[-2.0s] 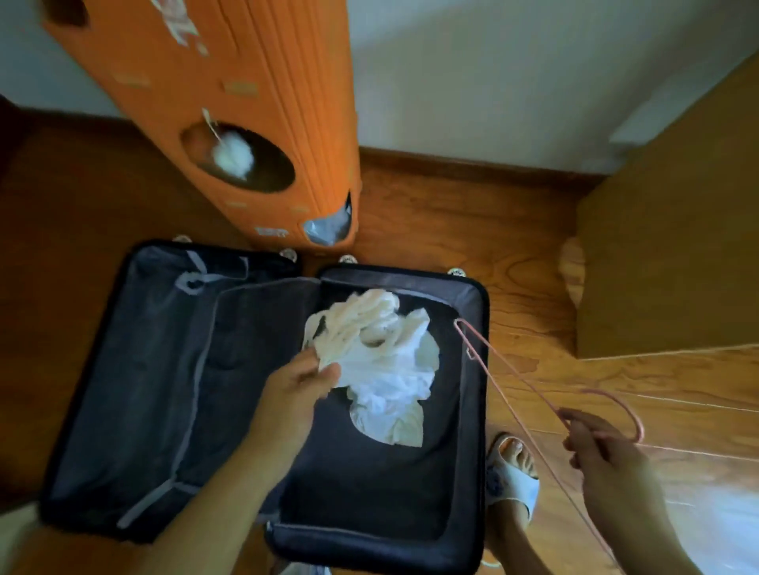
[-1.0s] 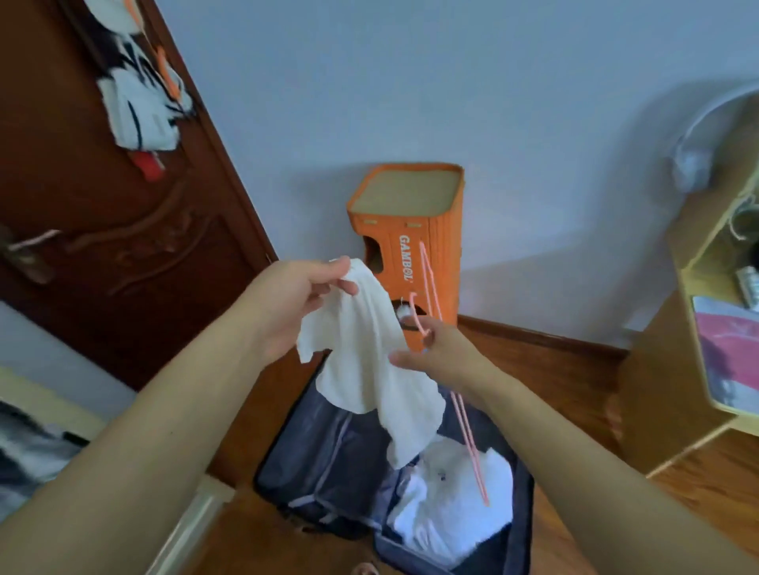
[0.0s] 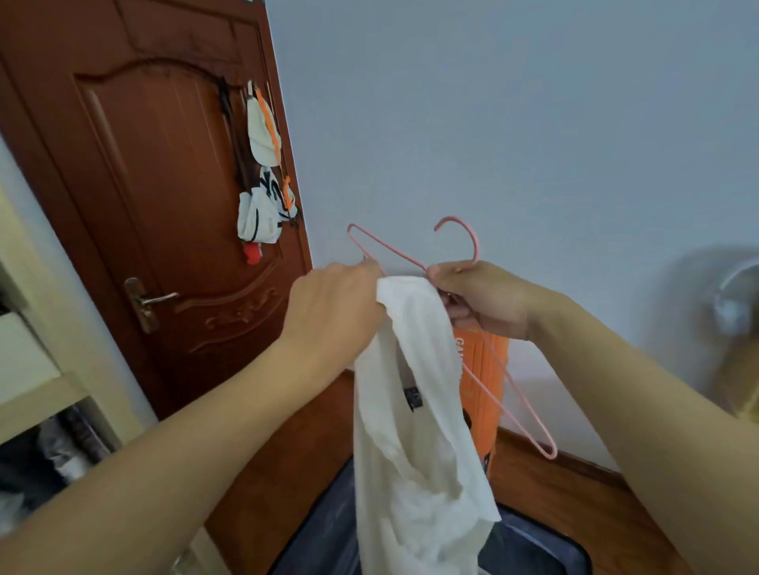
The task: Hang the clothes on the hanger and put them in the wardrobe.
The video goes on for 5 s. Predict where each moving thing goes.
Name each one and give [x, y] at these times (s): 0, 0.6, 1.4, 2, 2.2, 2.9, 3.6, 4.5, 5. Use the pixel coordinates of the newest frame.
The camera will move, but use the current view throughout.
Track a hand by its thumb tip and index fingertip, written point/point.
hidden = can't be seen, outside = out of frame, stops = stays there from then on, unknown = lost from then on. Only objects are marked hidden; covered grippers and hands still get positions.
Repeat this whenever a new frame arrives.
white sleeveless top: [415, 439] [388, 439] [442, 428] [440, 430] [395, 430] [195, 446] [123, 379] [194, 321] [211, 312]
pink wire hanger: [457, 308] [590, 393] [497, 336] [468, 269] [403, 274] [156, 322] [100, 248] [132, 204] [150, 189]
left hand: [368, 293]/[362, 292] [354, 296]/[367, 292] [420, 273]/[419, 270] [424, 238]/[417, 251] [363, 242]/[341, 267] [105, 315]/[98, 332] outside outside/[6, 253] [29, 241]/[26, 209]
right hand: [428, 274]/[432, 293] [565, 357]/[548, 372] [480, 305]/[482, 333] [476, 392]/[473, 353] [475, 432]/[458, 430] [251, 303]/[246, 290] [178, 260]/[205, 280] [256, 184]/[254, 201] [248, 198]/[272, 205]

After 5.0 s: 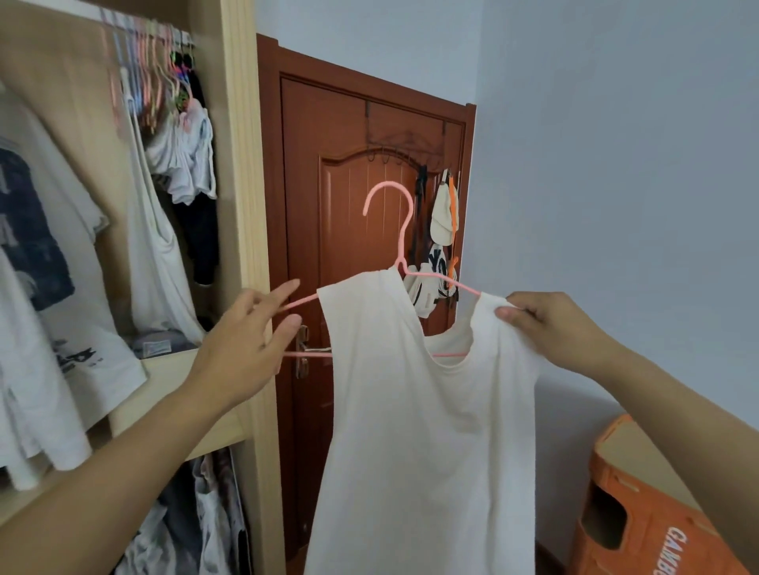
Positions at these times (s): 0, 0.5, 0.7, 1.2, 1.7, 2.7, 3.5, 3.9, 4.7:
white sleeveless top: [427, 433] [428, 455] [421, 455] [338, 432] [108, 272] outside outside outside [66, 221]
pink wire hanger: [401, 279] [422, 288] [403, 287] [323, 274] [68, 106] outside outside outside outside
pink wire hanger: hidden hidden hidden hidden hidden hidden [108, 81] [33, 44] [136, 38]
bunch of white and pale blue shirts on hangers: [47, 320] [47, 320] [47, 320] [47, 320] [47, 320] outside outside outside outside
left hand: [295, 316]/[299, 282] [262, 328]/[273, 336] [284, 304]/[287, 280] [277, 269]/[287, 275] [20, 134]/[27, 125] outside outside outside [71, 138]/[33, 82]
right hand: [499, 307]/[534, 325] [519, 319]/[533, 344] [506, 317]/[515, 342] [447, 302]/[436, 262] [174, 150]/[141, 151] outside [106, 66]/[110, 64] [81, 54]/[75, 52] [205, 104]/[198, 113]

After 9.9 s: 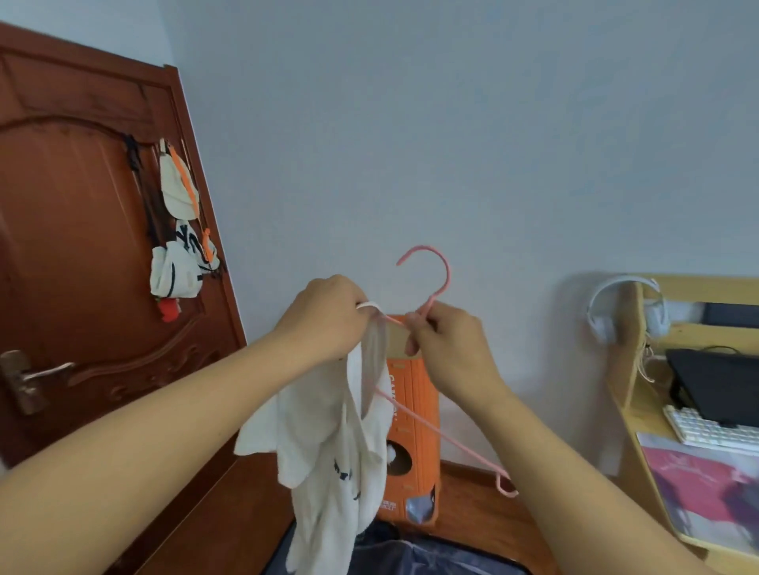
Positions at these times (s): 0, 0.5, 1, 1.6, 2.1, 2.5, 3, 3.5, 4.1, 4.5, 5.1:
white T-shirt with dark lettering: [332, 439] [378, 429] [383, 452] [341, 459] [322, 451] [316, 463] [328, 501] [340, 505] [292, 523] [321, 522] [322, 499]
pink wire hanger: [415, 344] [464, 319] [498, 351] [424, 315] [380, 264] [296, 314] [310, 370] [312, 347] [265, 363] [275, 371] [305, 327]
left hand: [365, 307]/[350, 331] [402, 275]/[387, 274] [274, 304]/[273, 334] [372, 297]/[343, 310] [323, 254]/[300, 279] [223, 322]/[202, 322] [234, 363]/[208, 371] [233, 358]/[230, 359] [182, 370]/[181, 376] [195, 380]/[203, 372] [115, 421]/[125, 401]
right hand: [412, 318]/[406, 347] [460, 264]/[452, 288] [505, 299]/[499, 322] [448, 278]/[447, 289] [369, 439]/[372, 449] [511, 382]/[460, 374] [458, 353]/[449, 358] [436, 349]/[441, 379] [450, 459]/[449, 405] [448, 356]/[436, 382] [369, 319]/[370, 324]

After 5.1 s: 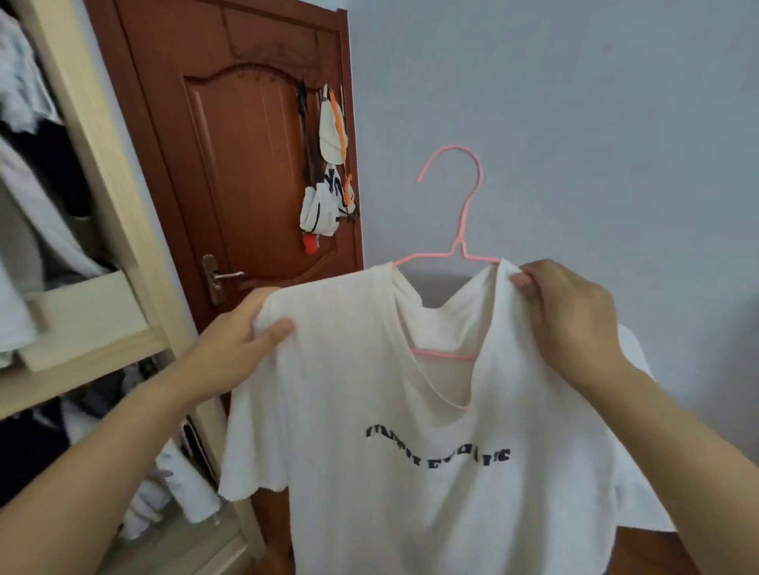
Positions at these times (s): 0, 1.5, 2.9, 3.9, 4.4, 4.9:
white T-shirt with dark lettering: [439, 433] [54, 136] outside outside stops
pink wire hanger: [457, 270] outside outside hidden hidden hidden
left hand: [296, 314]/[299, 302] outside outside outside outside outside
right hand: [526, 275]/[522, 281] outside outside outside outside outside

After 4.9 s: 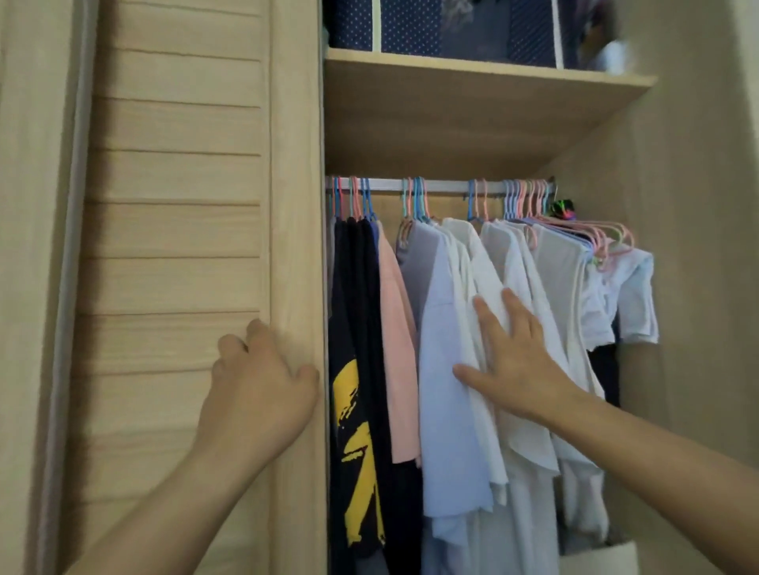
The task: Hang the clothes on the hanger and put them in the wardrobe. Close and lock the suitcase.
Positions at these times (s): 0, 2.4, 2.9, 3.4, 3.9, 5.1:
louvered sliding wardrobe door: [202, 296] outside stops

